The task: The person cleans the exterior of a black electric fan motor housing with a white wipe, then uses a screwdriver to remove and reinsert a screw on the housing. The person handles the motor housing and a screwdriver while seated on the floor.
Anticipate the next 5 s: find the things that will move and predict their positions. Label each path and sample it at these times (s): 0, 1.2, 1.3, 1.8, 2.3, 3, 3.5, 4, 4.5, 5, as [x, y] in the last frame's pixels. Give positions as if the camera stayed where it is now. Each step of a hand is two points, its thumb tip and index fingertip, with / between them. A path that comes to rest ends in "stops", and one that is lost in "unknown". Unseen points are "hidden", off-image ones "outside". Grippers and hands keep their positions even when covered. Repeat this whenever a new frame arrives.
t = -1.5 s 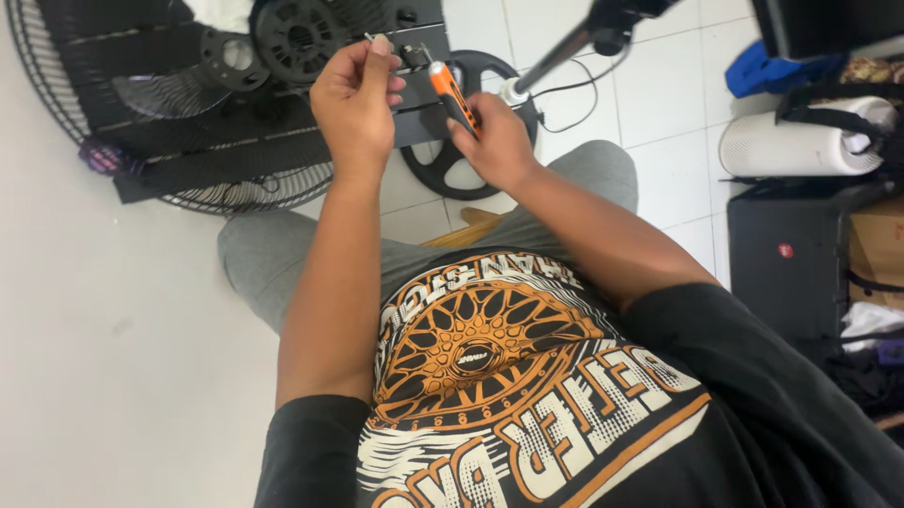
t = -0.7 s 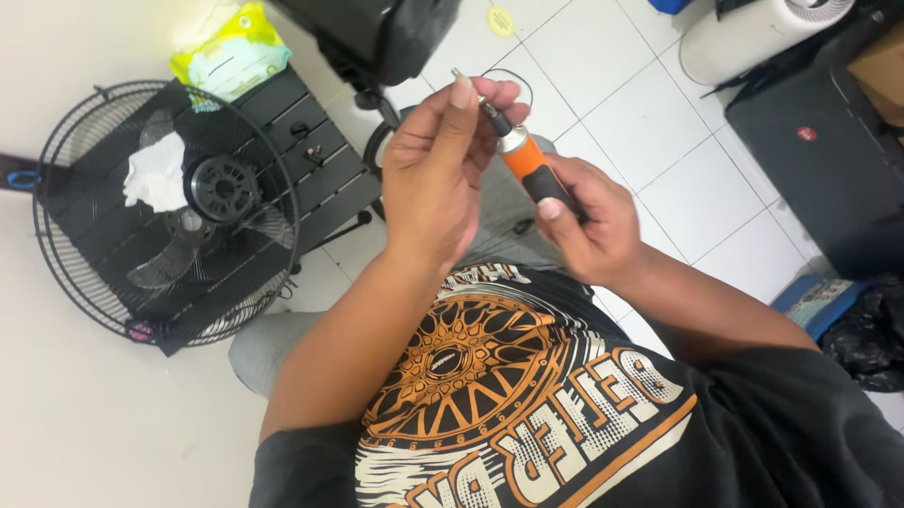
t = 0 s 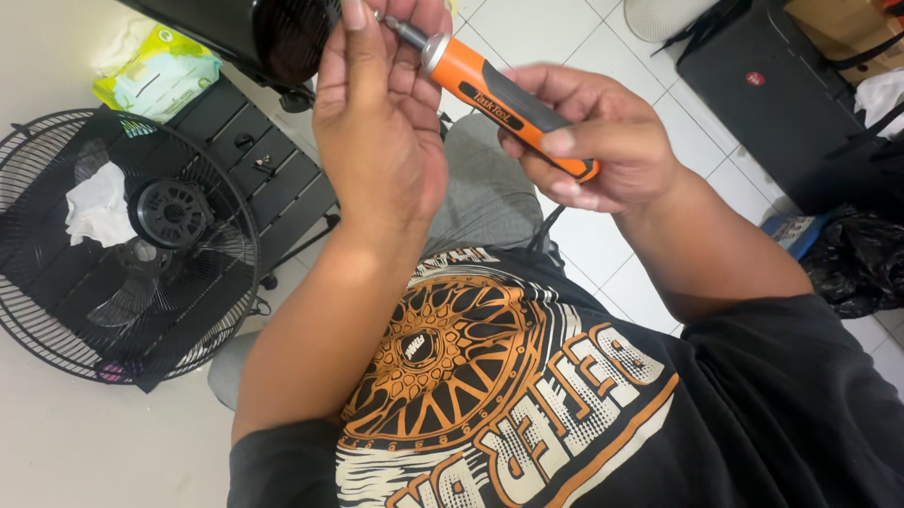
orange and black electric screwdriver: [497, 104] [508, 102] [506, 105] [497, 116] [496, 117] [490, 115] [478, 106] [479, 105] [475, 104] [470, 103]
small metal screw: [376, 14] [385, 18] [384, 18] [358, 12] [355, 4] [342, 5] stops
left hand: [347, 13]/[392, 13] [361, 27]/outside [360, 25]/outside [355, 31]/[401, 25] [347, 26]/[392, 11] [344, 37]/[380, 9] [332, 31]/[372, 0] [342, 34]/outside [336, 40]/outside [366, 105]/[327, 69]
right hand: [567, 124]/[501, 95] [553, 126]/[484, 120] [545, 136]/[482, 120] [535, 147]/[472, 125] [535, 149]/[473, 124] [532, 146]/[477, 121] [523, 137]/[466, 115] [523, 132]/[468, 114] [514, 133]/[460, 113] [513, 125]/[460, 108]

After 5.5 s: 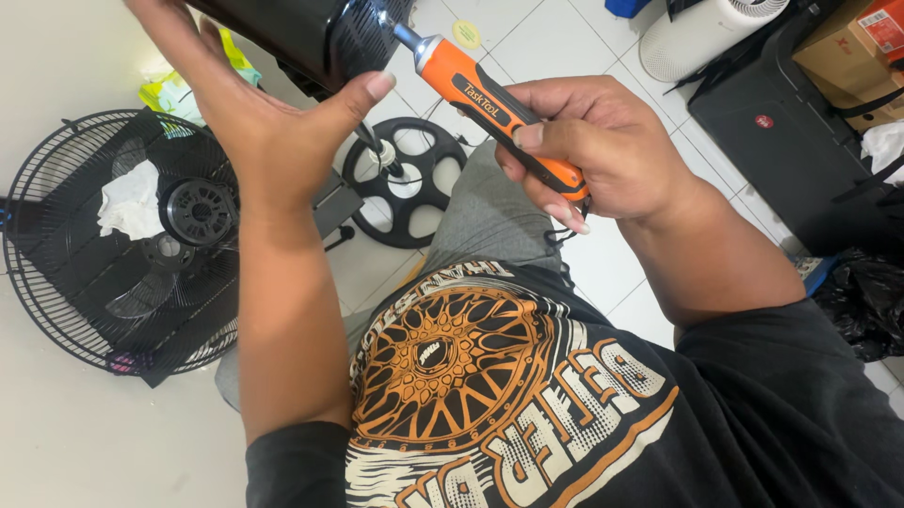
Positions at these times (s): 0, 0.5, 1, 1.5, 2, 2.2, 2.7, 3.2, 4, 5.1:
orange and black electric screwdriver: [494, 110] [490, 98] [483, 96] [483, 89] [487, 86] [489, 84] [486, 89] [479, 86] [470, 88] [456, 78]
black fan motor housing on stand: [322, 34] [312, 30] [301, 36] [294, 39] [296, 42] [296, 40] stops
left hand: [363, 100]/[159, 9] [360, 83]/[172, 12] [354, 66]/[158, 8] [349, 70]/[155, 19] [350, 68]/[158, 2] [352, 67]/[161, 0] [355, 62]/outside [349, 68]/outside [342, 72]/[147, 2] [343, 68]/outside
right hand: [532, 137]/[482, 119] [532, 127]/[479, 107] [518, 130]/[470, 83] [518, 120]/[463, 75] [537, 110]/[471, 69] [528, 108]/[472, 76] [518, 117]/[463, 94] [516, 112]/[463, 98] [499, 115]/[457, 111] [484, 134]/[448, 80]

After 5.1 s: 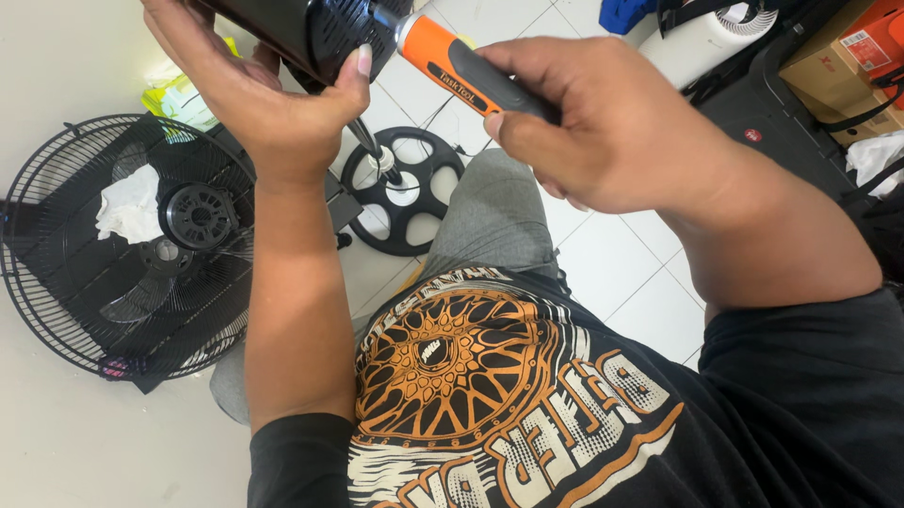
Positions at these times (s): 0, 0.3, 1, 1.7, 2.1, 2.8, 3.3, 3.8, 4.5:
orange and black electric screwdriver: [469, 76] [466, 83] [503, 95] [439, 154] [440, 102] [410, 158] [325, 163] [305, 187] [303, 194]
black fan motor housing on stand: [308, 31] [309, 32] [319, 22] [346, 51] stops
left hand: [353, 67]/outside [353, 66]/outside [370, 69]/outside [280, 116]/[242, 89] [317, 108]/[318, 102] [389, 181]/[359, 160] [333, 201]/[321, 193] [314, 211]/[300, 208] [325, 222]/[281, 206]
right hand: [495, 131]/[460, 78] [488, 138]/[468, 56] [509, 140]/[505, 52] [449, 172]/[450, 133] [417, 98]/[420, 95] [394, 161]/[394, 158] [309, 166]/[317, 173] [364, 182]/[362, 171] [390, 153]/[387, 148]

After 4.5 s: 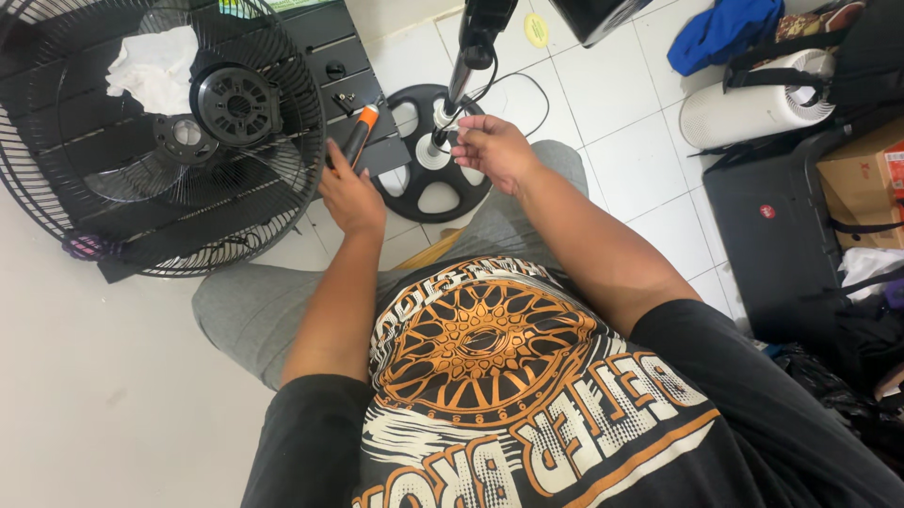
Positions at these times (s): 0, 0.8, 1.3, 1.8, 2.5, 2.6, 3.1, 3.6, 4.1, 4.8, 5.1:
orange and black electric screwdriver: [356, 138] [359, 134] [356, 133] [353, 138] [343, 152] stops
black fan motor housing on stand: [599, 17] hidden hidden hidden outside outside outside outside outside outside outside
left hand: [365, 174]/[329, 142] [357, 165]/[333, 154] [362, 164]/[324, 152] [366, 166]/[317, 154] [496, 84]/[446, 9] [514, 67]/[476, 3] [497, 69]/[480, 39] [516, 75]/[492, 32] [520, 72]/[490, 24] [492, 67]/[472, 29] [496, 78]/[480, 41]
right hand: [463, 131]/[459, 125] [467, 126]/[463, 121] [469, 127]/[469, 118] [476, 126]/[476, 113] [427, 124]/[432, 111] [426, 120]/[430, 105] [399, 119]/[403, 100] [422, 106]/[427, 86] [428, 101]/[434, 79] [432, 117]/[435, 94] [432, 115]/[436, 91]

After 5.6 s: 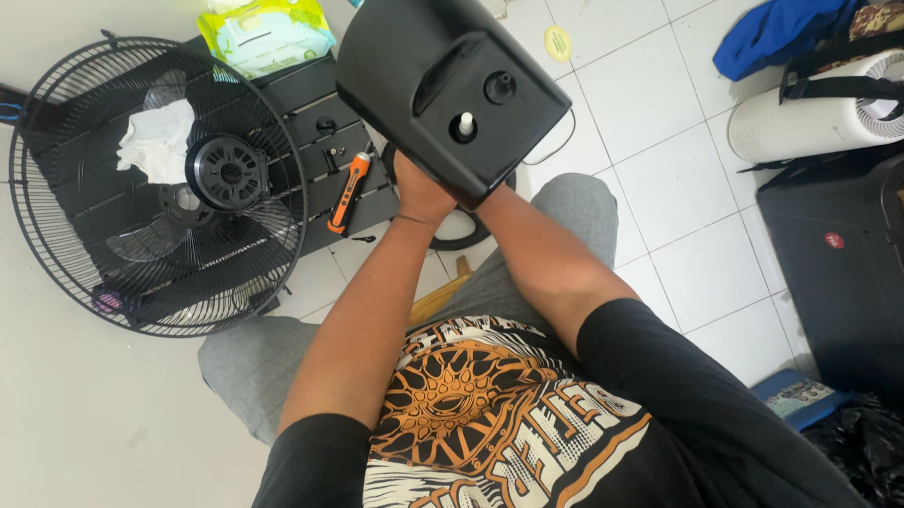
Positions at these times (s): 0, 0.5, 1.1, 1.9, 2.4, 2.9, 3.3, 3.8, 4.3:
black fan motor housing on stand: [452, 93] [456, 89] [463, 97] [470, 99] [491, 150] [486, 208] [515, 177] stops
left hand: [474, 149]/[456, 121] [472, 148]/[458, 125] [474, 158]/[455, 135] [476, 162]/[452, 138] [452, 200]/[446, 155] [460, 212]/[442, 179] [407, 236]/[395, 224] [377, 237]/[367, 221] [351, 232]/[346, 222]
right hand: [424, 160]/[424, 135] [425, 163]/[426, 136] [409, 190]/[404, 160] [413, 182]/[413, 150] [476, 186]/[472, 157] [506, 250]/[565, 191] [478, 260]/[480, 282] [364, 166]/[363, 160] [351, 158]/[348, 145]

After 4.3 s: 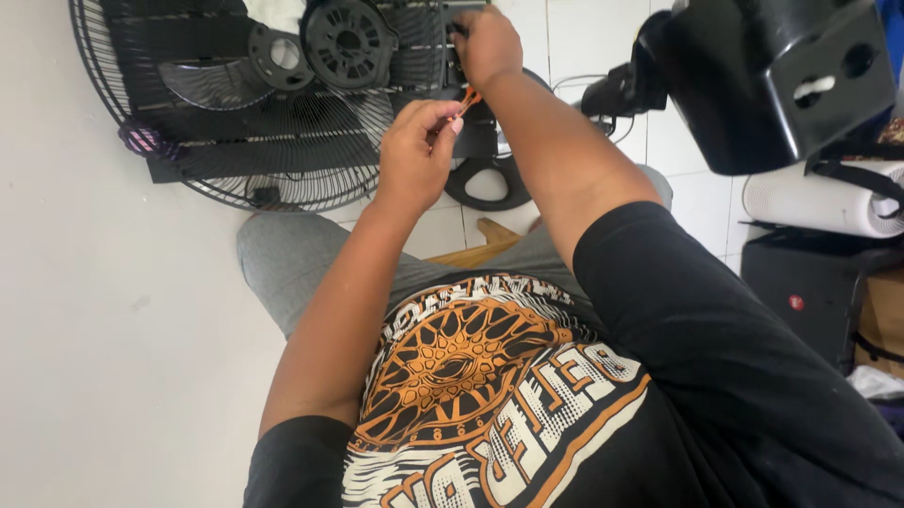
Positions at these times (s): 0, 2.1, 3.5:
black fan motor housing on stand: [770, 82] [770, 82] [702, 124]
left hand: [456, 121]/[456, 106] [773, 246]/[842, 115] [697, 188]/[792, 103]
right hand: [456, 38]/[459, 21] [893, 138]/[875, 132] [846, 128]/[798, 143]

